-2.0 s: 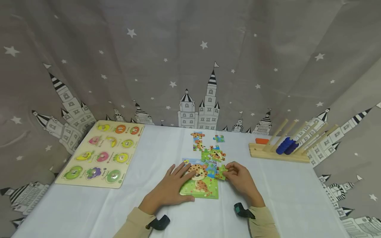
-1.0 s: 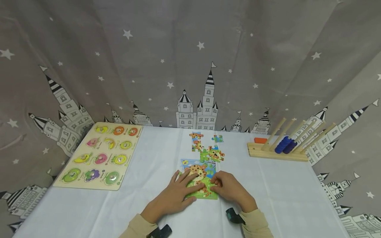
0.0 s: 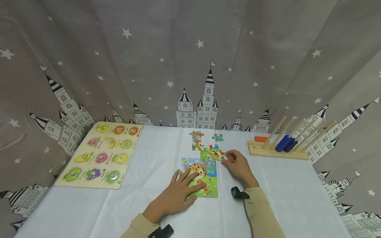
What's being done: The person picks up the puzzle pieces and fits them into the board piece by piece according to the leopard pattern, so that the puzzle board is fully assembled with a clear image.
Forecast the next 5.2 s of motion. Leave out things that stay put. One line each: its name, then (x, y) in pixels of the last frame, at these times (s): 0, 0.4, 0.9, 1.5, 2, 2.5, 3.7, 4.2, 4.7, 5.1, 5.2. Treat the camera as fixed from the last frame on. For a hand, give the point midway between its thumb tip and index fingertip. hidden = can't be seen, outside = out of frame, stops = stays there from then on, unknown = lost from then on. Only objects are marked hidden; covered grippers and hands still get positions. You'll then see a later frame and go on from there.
leopard face puzzle piece: (215, 154) (214, 154) (215, 154) (218, 157) (205, 171) (198, 171) stops
leopard body puzzle piece: (222, 155) (222, 155) (222, 155) (222, 155) (222, 155) (222, 155) (219, 157) (217, 158) (201, 184) stops
right hand: (217, 157) (214, 154) (215, 155) (213, 157) (198, 169) (195, 173) (214, 156) (213, 157) (194, 183) stops

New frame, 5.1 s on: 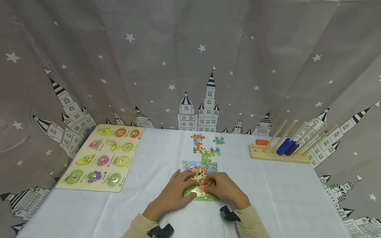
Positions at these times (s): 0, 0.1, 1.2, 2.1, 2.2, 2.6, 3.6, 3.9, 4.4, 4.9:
blue and green edge puzzle piece: (215, 151) (215, 151) (215, 151) (215, 151) (215, 151) (215, 151) (211, 174) stops
right hand: (197, 187) (197, 187) (198, 190) (202, 172) (209, 158) (209, 151) (202, 177) stops

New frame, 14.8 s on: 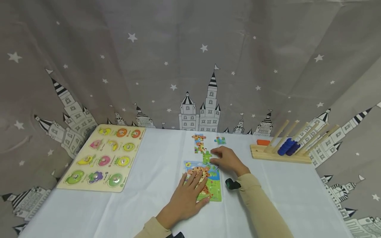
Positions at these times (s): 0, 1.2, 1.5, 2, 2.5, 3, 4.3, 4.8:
green grass corner puzzle piece: (207, 157) (210, 168) (195, 183) (190, 188) stops
blue leafy corner puzzle piece: (220, 140) (220, 140) (220, 140) (220, 140) (220, 140) (221, 141) (216, 164) (213, 166)
left hand: (201, 187) (195, 183) (184, 182) (185, 186) (184, 186) (184, 182) stops
right hand: (203, 156) (204, 166) (190, 180) (184, 186) (185, 188) (211, 149) (207, 161) (203, 165)

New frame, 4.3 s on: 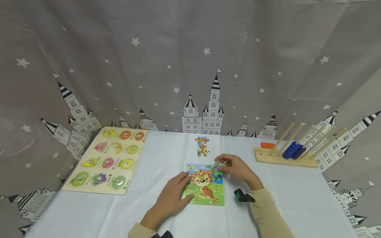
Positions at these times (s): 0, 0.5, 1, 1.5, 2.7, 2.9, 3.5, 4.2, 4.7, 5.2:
leopard forehead puzzle piece: (202, 139) (202, 139) (202, 139) (202, 139) (201, 142) (199, 158) (201, 173) (203, 170) stops
left hand: (186, 184) (186, 184) (186, 184) (188, 188) (187, 189) (187, 188) (191, 190) (192, 192) unknown
right hand: (209, 163) (206, 168) (206, 171) (204, 157) (196, 143) (194, 155) (197, 171) (197, 166) (198, 167) (199, 169)

